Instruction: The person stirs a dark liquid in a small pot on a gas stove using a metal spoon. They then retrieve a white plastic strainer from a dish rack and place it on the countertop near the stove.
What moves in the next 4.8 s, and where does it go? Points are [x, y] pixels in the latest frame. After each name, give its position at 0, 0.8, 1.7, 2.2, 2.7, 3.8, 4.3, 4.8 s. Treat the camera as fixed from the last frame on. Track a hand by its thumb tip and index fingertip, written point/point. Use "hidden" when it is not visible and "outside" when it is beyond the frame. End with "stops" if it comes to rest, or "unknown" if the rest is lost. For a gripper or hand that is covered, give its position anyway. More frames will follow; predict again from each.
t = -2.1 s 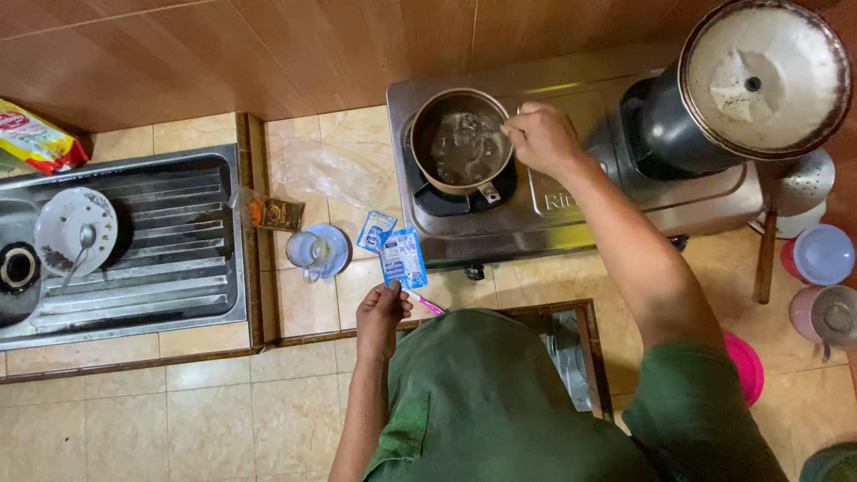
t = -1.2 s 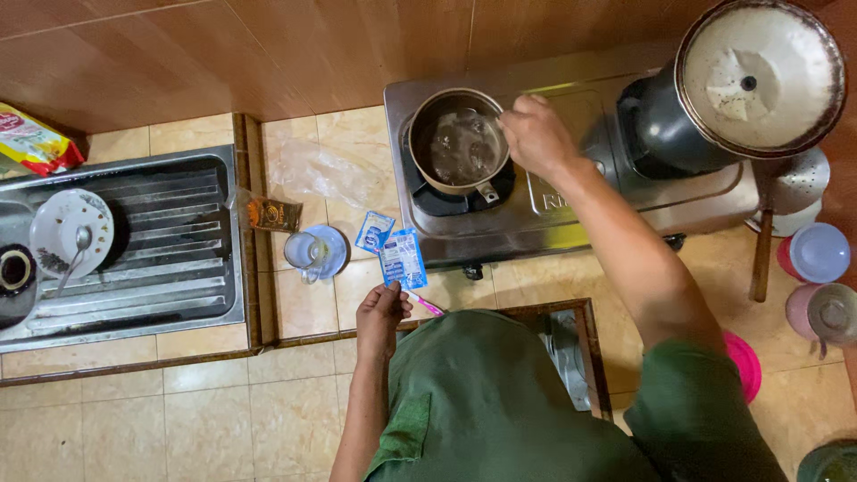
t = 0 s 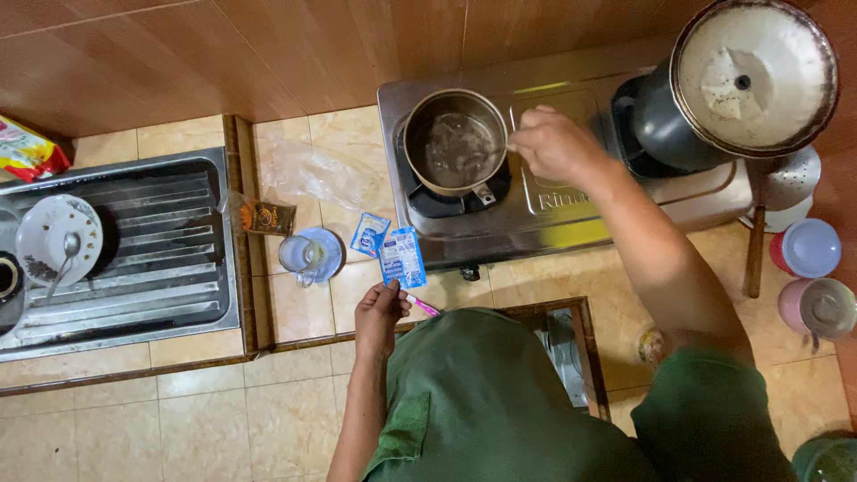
metal stirring spoon: [497, 147] [496, 124] [484, 114] [483, 127] [483, 156] [464, 140] [484, 150] [485, 113]
right hand: [515, 147]/[511, 148] [508, 126]/[504, 130] [503, 118]/[499, 117] [496, 123]/[495, 123] [498, 152]/[497, 150] [478, 137]/[473, 136] [495, 150]/[493, 149] [504, 115]/[496, 115]

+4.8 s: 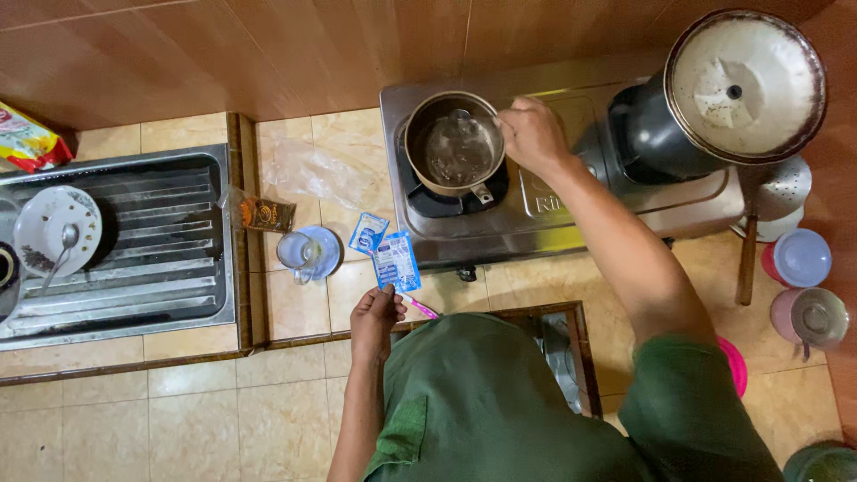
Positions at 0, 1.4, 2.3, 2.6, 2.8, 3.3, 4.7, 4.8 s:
metal stirring spoon: [487, 118] [489, 121] [485, 155] [484, 124] [479, 124] [478, 148] [458, 149] [460, 160]
right hand: [506, 120]/[497, 120] [504, 119]/[498, 121] [497, 151]/[496, 150] [493, 125]/[492, 124] [492, 123]/[488, 123] [493, 148]/[488, 145] [468, 151]/[464, 151] [468, 161]/[467, 161]

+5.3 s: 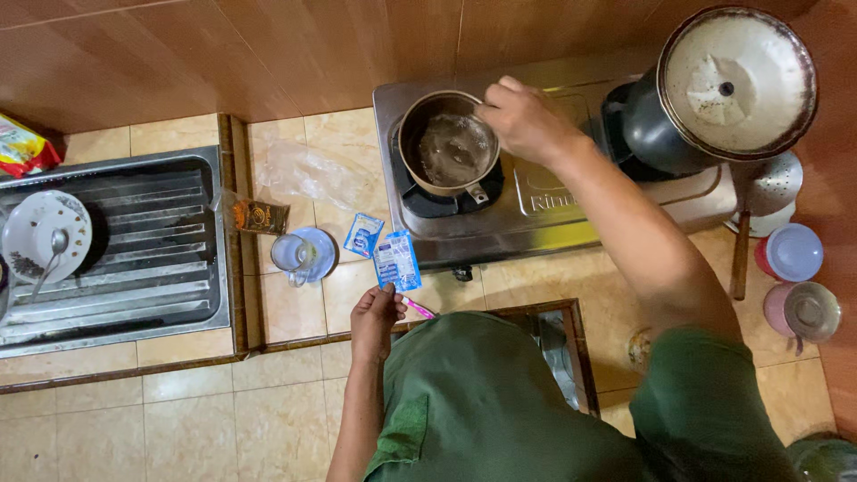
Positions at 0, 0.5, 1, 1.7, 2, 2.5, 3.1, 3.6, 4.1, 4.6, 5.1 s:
metal stirring spoon: [474, 116] [461, 116] [488, 140] [454, 123] [435, 132] [468, 166] [480, 118] [486, 120] [489, 154] [484, 121] [485, 124]
right hand: [489, 119]/[482, 116] [478, 114]/[477, 116] [504, 144]/[507, 152] [473, 116]/[468, 120] [450, 135]/[450, 138] [491, 169]/[485, 174] [494, 115]/[492, 120] [498, 124]/[498, 132] [498, 148]/[497, 150] [497, 120]/[495, 118] [499, 121]/[495, 123]

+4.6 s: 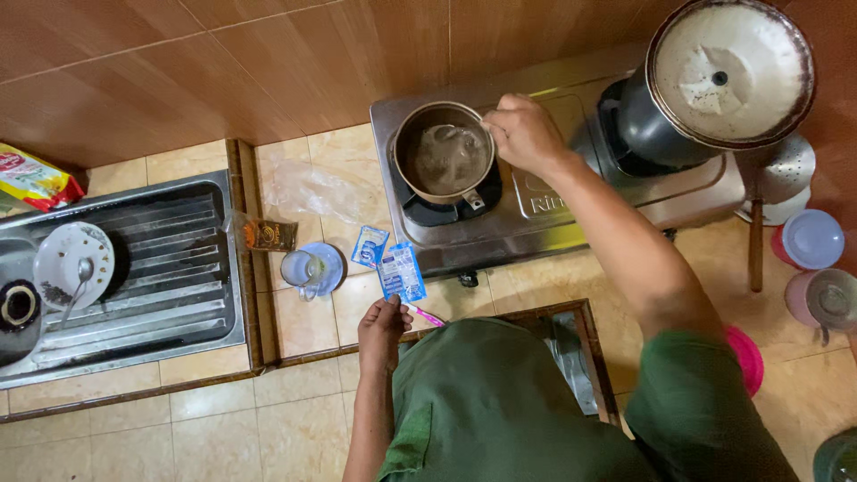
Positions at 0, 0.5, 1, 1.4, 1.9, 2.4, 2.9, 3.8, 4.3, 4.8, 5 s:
metal stirring spoon: [475, 129] [477, 131] [480, 157] [482, 142] [468, 131] [469, 161] [468, 130] [459, 170] [479, 128] [471, 133] [481, 139]
right hand: [487, 127]/[486, 125] [491, 128]/[487, 130] [490, 154]/[488, 151] [494, 142]/[490, 141] [485, 127]/[480, 130] [482, 155]/[476, 154] [482, 131]/[481, 132] [472, 168]/[469, 169] [488, 131]/[488, 127] [488, 132]/[493, 148] [493, 139]/[490, 144]

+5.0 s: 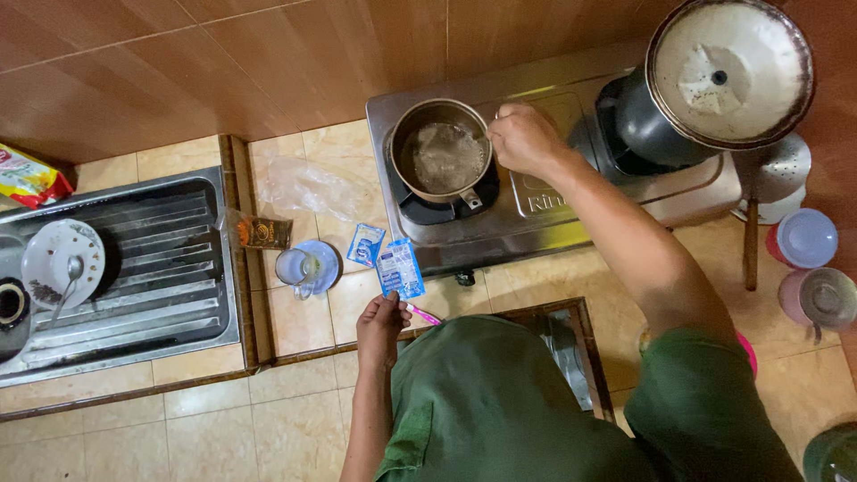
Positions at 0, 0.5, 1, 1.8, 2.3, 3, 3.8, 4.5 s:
metal stirring spoon: [482, 134] [480, 160] [479, 171] [473, 119] [463, 168] [480, 138] stops
larger blue sachet: [399, 270] [388, 270] [361, 269] stops
left hand: [391, 294]/[395, 300] [381, 295]/[385, 297] [358, 290]/[364, 288] [366, 280]/[362, 285] [437, 316]/[441, 322] [472, 300]/[469, 308] [476, 293]/[474, 303] [474, 290]/[473, 303]
right hand: [494, 135]/[491, 139] [490, 157]/[487, 157] [493, 164]/[493, 162] [486, 124]/[484, 121] [476, 164]/[476, 163] [494, 135]/[493, 134] [489, 133]/[489, 132] [488, 146]/[492, 149]

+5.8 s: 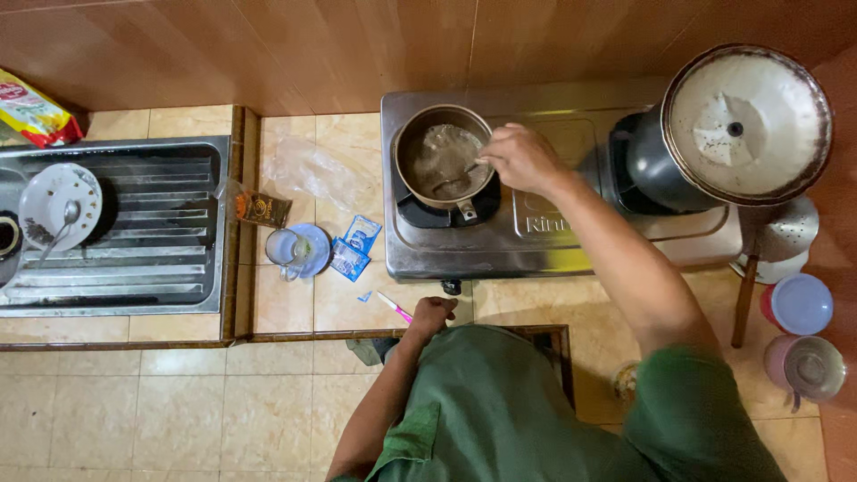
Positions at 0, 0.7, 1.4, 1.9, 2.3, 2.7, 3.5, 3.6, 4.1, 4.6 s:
metal stirring spoon: [466, 170] [476, 143] [473, 143] [476, 134] [484, 140] [483, 179] [476, 151] [475, 162] [456, 172] [470, 142]
left hand: [455, 300]/[454, 310] [455, 293]/[453, 306] [454, 294]/[450, 306] [454, 297]/[448, 304] [449, 306]/[448, 306] [443, 326]/[425, 333] [374, 442]/[368, 438] [372, 439]/[360, 440] [337, 395]/[339, 384] [358, 424]/[352, 429]
right hand: [485, 160]/[481, 159] [490, 142]/[492, 142] [486, 142]/[487, 141] [497, 133]/[496, 130] [508, 140]/[508, 136] [498, 175]/[498, 172] [491, 153]/[492, 151] [488, 168]/[488, 169] [466, 170]/[466, 169] [486, 144]/[486, 142]

